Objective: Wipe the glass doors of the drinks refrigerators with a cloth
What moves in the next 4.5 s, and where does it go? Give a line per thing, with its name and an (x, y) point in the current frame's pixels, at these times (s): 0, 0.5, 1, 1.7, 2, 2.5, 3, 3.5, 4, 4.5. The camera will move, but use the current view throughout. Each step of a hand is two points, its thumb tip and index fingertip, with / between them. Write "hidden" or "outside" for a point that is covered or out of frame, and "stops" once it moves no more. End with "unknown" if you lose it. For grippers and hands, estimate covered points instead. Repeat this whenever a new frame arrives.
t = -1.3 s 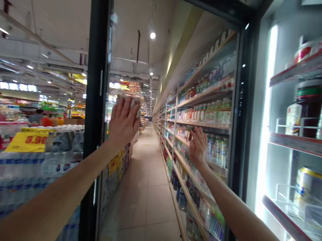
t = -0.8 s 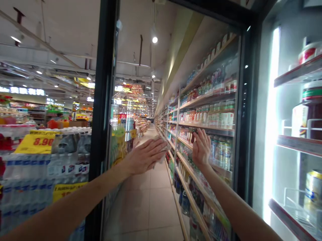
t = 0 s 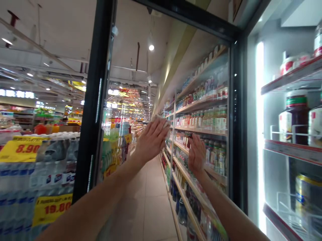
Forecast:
pale wiping cloth: (161, 124) (177, 148) (152, 125) (136, 129) (154, 136) (178, 154) (165, 135) (157, 135) (199, 125) (175, 143)
left hand: (169, 148)/(175, 135) (175, 154)/(184, 143) (155, 142)/(161, 129) (146, 153)/(152, 139) (160, 159)/(168, 146) (175, 161)/(184, 150) (167, 151)/(175, 138) (155, 145)/(151, 125) (150, 141)/(147, 124) (150, 156)/(148, 142)
right hand: (191, 149)/(188, 138) (191, 149)/(191, 137) (192, 149)/(190, 137) (191, 149)/(188, 138) (192, 149)/(189, 138) (192, 150)/(191, 137) (193, 150)/(192, 137) (157, 141)/(158, 126) (193, 130)/(197, 119) (180, 147)/(180, 134)

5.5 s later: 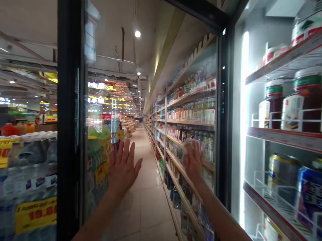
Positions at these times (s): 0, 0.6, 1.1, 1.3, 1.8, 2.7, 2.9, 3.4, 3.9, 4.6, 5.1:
pale wiping cloth: (191, 149) (178, 160) (173, 160) (194, 146) (171, 155) (202, 130) (173, 131) (193, 117) (201, 105) (170, 92) (118, 93)
left hand: (139, 158)/(134, 144) (138, 158)/(134, 144) (139, 158)/(134, 144) (139, 158)/(134, 144) (138, 158)/(133, 144) (139, 159)/(134, 144) (138, 159)/(133, 144) (138, 160)/(134, 146) (137, 159)/(133, 145) (125, 162)/(124, 147) (101, 176)/(97, 161)
right hand: (181, 158)/(181, 147) (181, 167)/(180, 157) (177, 167)/(172, 157) (187, 158)/(190, 146) (181, 157)/(177, 146) (191, 136)/(194, 124) (176, 140)/(174, 129) (187, 126)/(187, 116) (190, 114)/(193, 104) (159, 108)/(158, 95) (120, 114)/(112, 99)

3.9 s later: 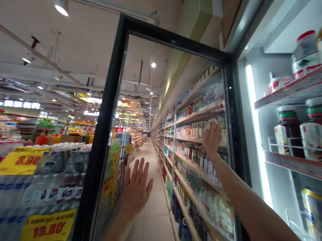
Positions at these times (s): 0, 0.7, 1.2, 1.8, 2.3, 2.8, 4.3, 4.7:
pale wiping cloth: (212, 127) (182, 115) (139, 117) (131, 183) (183, 149) (163, 169) (195, 158) (201, 152)
left hand: (150, 178)/(148, 163) (139, 181)/(140, 165) (118, 193)/(119, 177) (117, 199)/(118, 182) (124, 192)/(126, 179) (126, 191)/(127, 176) (127, 188)/(126, 175) (142, 188)/(141, 173)
right hand: (201, 134)/(204, 125) (172, 128)/(171, 117) (139, 134)/(134, 121) (139, 181)/(127, 174) (171, 167)/(170, 154) (175, 173)/(172, 160) (182, 173)/(182, 160) (187, 165)/(191, 151)

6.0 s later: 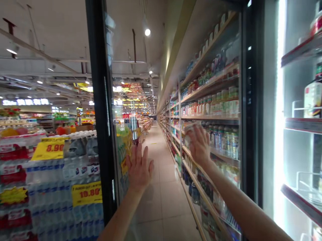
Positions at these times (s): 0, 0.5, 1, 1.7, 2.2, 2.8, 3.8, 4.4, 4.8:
pale wiping cloth: (192, 133) (208, 123) (178, 141) (162, 137) (152, 130) (137, 132) (143, 143) (161, 153) (156, 143)
left hand: (151, 158)/(147, 146) (151, 159)/(147, 146) (151, 158)/(147, 147) (149, 157)/(146, 145) (154, 137)/(152, 125) (145, 147)/(146, 137) (143, 159)/(149, 149) (157, 158)/(166, 147) (154, 151)/(161, 139)
right hand: (191, 140)/(188, 129) (197, 137)/(197, 125) (184, 147)/(178, 137) (165, 147)/(158, 137) (181, 138)/(183, 125) (180, 139)/(180, 127) (180, 140)/(177, 130) stops

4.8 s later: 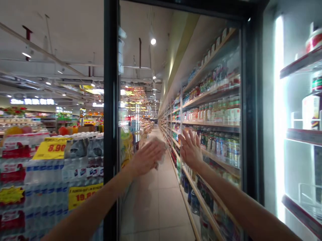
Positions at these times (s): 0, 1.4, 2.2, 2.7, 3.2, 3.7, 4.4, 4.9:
pale wiping cloth: (158, 149) (153, 120) (171, 155) (153, 123) (172, 155) (157, 130) (169, 134) (167, 143)
left hand: (156, 156)/(163, 144) (157, 133)/(161, 120) (166, 155)/(174, 144) (166, 145)/(169, 132) (166, 158)/(175, 146) (168, 150)/(173, 137) (174, 150)/(179, 136) (167, 153)/(175, 142)
right hand: (182, 147)/(178, 135) (188, 146)/(188, 134) stops

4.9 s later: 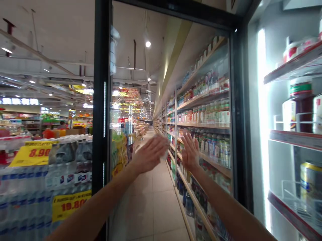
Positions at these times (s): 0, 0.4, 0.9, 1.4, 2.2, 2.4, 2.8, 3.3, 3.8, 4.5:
pale wiping cloth: (160, 145) (151, 132) (167, 147) (143, 122) (165, 152) (143, 123) (157, 137) (148, 137) (185, 113) (185, 115)
left hand: (161, 156)/(168, 144) (161, 154)/(166, 140) (164, 152)/(170, 140) (155, 144)/(160, 131) (159, 153)/(167, 142) (153, 143)/(157, 129) (156, 147)/(162, 133) (141, 150)/(136, 132) (134, 146)/(128, 131) (135, 145)/(128, 132)
right hand: (183, 149)/(182, 137) (183, 149)/(182, 137) (183, 149)/(182, 137) (183, 149)/(182, 137) (183, 149)/(182, 137) (183, 148)/(182, 137) (184, 149)/(182, 137) (144, 147)/(143, 132) (176, 122)/(178, 111) (176, 126)/(177, 115)

